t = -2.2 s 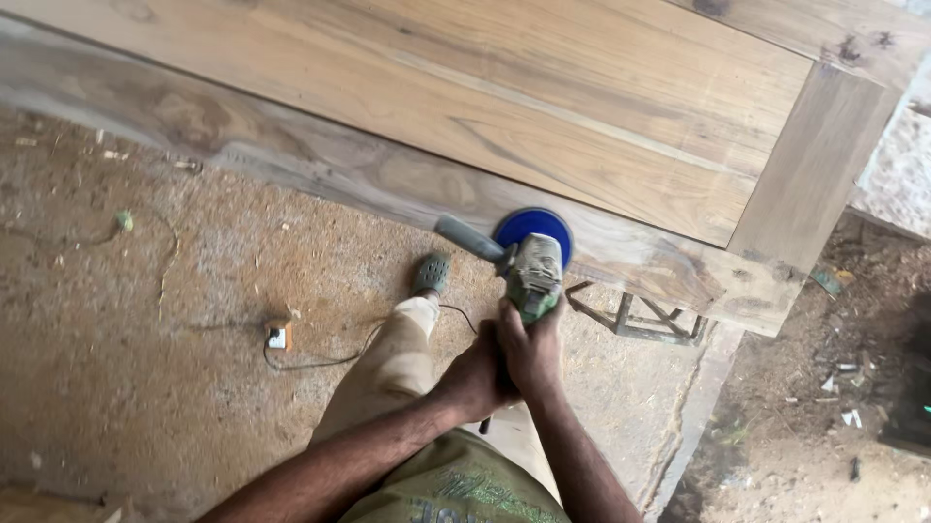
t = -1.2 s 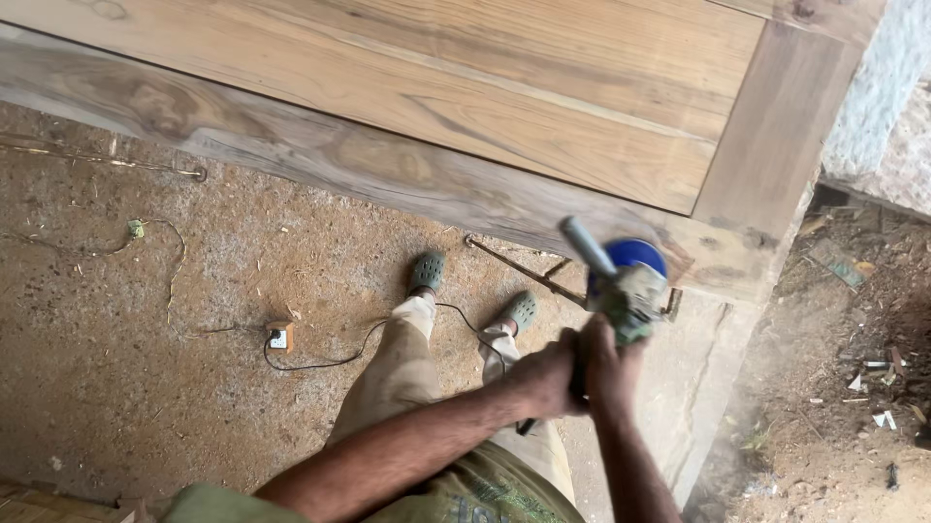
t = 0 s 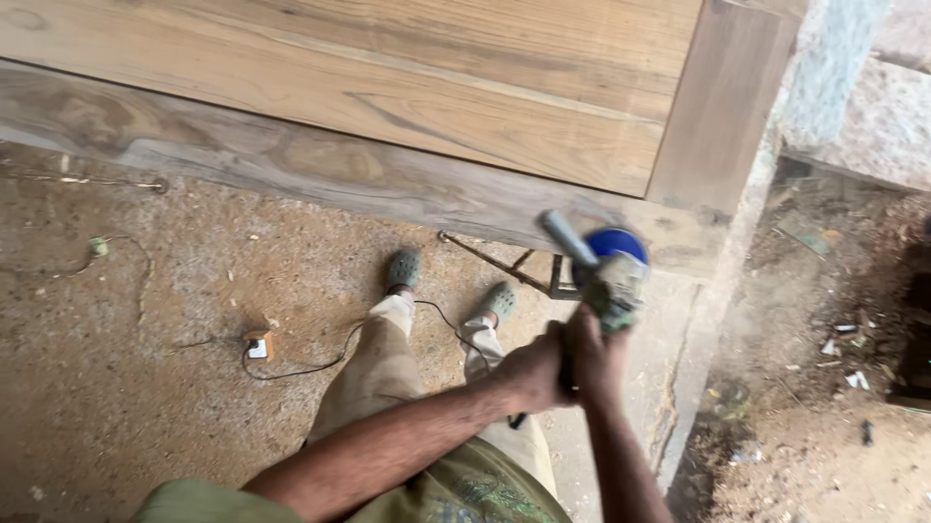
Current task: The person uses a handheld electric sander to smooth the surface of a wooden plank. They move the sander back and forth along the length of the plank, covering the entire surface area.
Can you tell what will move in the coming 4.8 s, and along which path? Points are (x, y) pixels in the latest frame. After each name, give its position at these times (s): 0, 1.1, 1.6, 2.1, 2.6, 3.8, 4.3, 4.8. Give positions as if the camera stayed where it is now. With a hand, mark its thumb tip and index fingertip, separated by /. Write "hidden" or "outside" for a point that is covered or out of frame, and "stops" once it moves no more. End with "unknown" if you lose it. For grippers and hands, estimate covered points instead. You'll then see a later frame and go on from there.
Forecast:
green electric sander with blue disc: (614, 286) (594, 282) (629, 298) (543, 267) (654, 307) (642, 284) (528, 259) (590, 267)
left hand: (590, 389)/(565, 350) (582, 389)/(569, 350) (614, 396)/(615, 351) (566, 381)/(539, 328) (627, 413)/(599, 361) (642, 399)/(607, 347) (567, 372)/(540, 319) (609, 381)/(570, 321)
right hand: (585, 312)/(602, 299) (570, 316)/(606, 301) (607, 325)/(635, 321) (525, 309)/(570, 279) (628, 337)/(653, 326) (620, 320)/(655, 304) (519, 300)/(560, 260) (572, 304)/(611, 279)

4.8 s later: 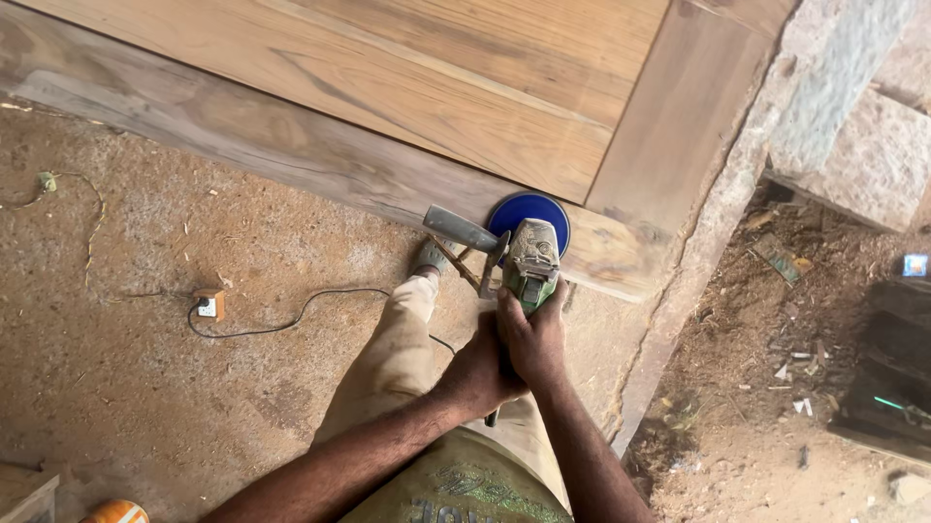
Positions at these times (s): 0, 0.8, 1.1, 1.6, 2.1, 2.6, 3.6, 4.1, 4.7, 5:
green electric sander with blue disc: (531, 257) (522, 252) (490, 244) (602, 286) (421, 233) (572, 298) (603, 298) (587, 299) (601, 270) (598, 285)
left hand: (538, 376)/(507, 312) (523, 374)/(498, 312) (507, 360)/(481, 299) (570, 392)/(541, 349) (444, 343)/(444, 306) (555, 412)/(526, 356) (588, 412)/(559, 354) (570, 400)/(574, 351) (596, 384)/(571, 337) (596, 399)/(562, 342)
right hand: (506, 294)/(552, 271) (496, 291)/(541, 268) (469, 284)/(521, 256) (578, 319)/(611, 303) (404, 283)/(459, 244) (544, 336)/(581, 319) (577, 327)/(619, 316) (559, 336)/(594, 323) (579, 307)/(601, 297) (573, 318)/(614, 302)

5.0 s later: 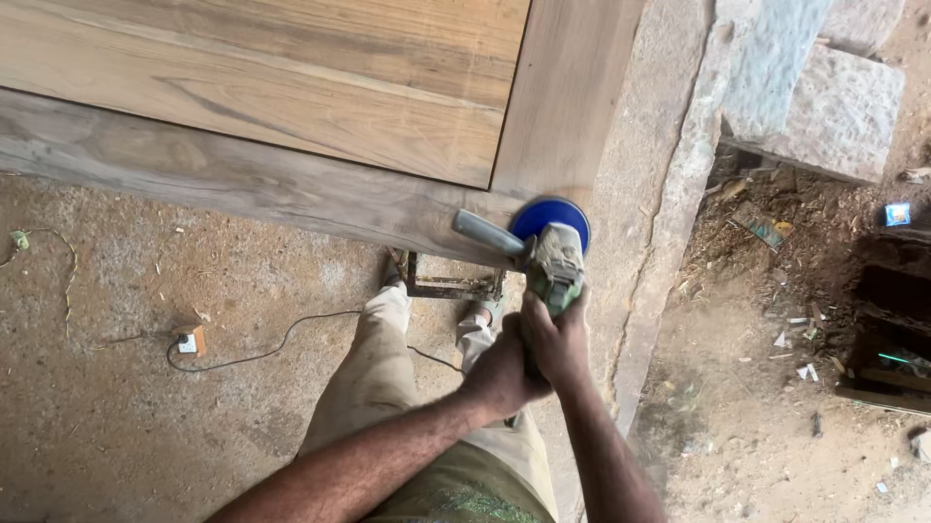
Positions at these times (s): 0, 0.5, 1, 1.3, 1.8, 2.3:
green electric sander with blue disc: (556, 260) (540, 259) (521, 256) (571, 251) (552, 247) (463, 256)
left hand: (564, 377)/(527, 323) (555, 373)/(525, 314) (550, 370)/(510, 311) (561, 373)/(531, 329) (545, 368)/(513, 319) (487, 371)/(459, 317)
right hand: (533, 297)/(577, 276) (523, 301)/(560, 275) (504, 299)/(552, 266) (550, 290)/(592, 273) (529, 285)/(570, 273) (445, 308)/(496, 278)

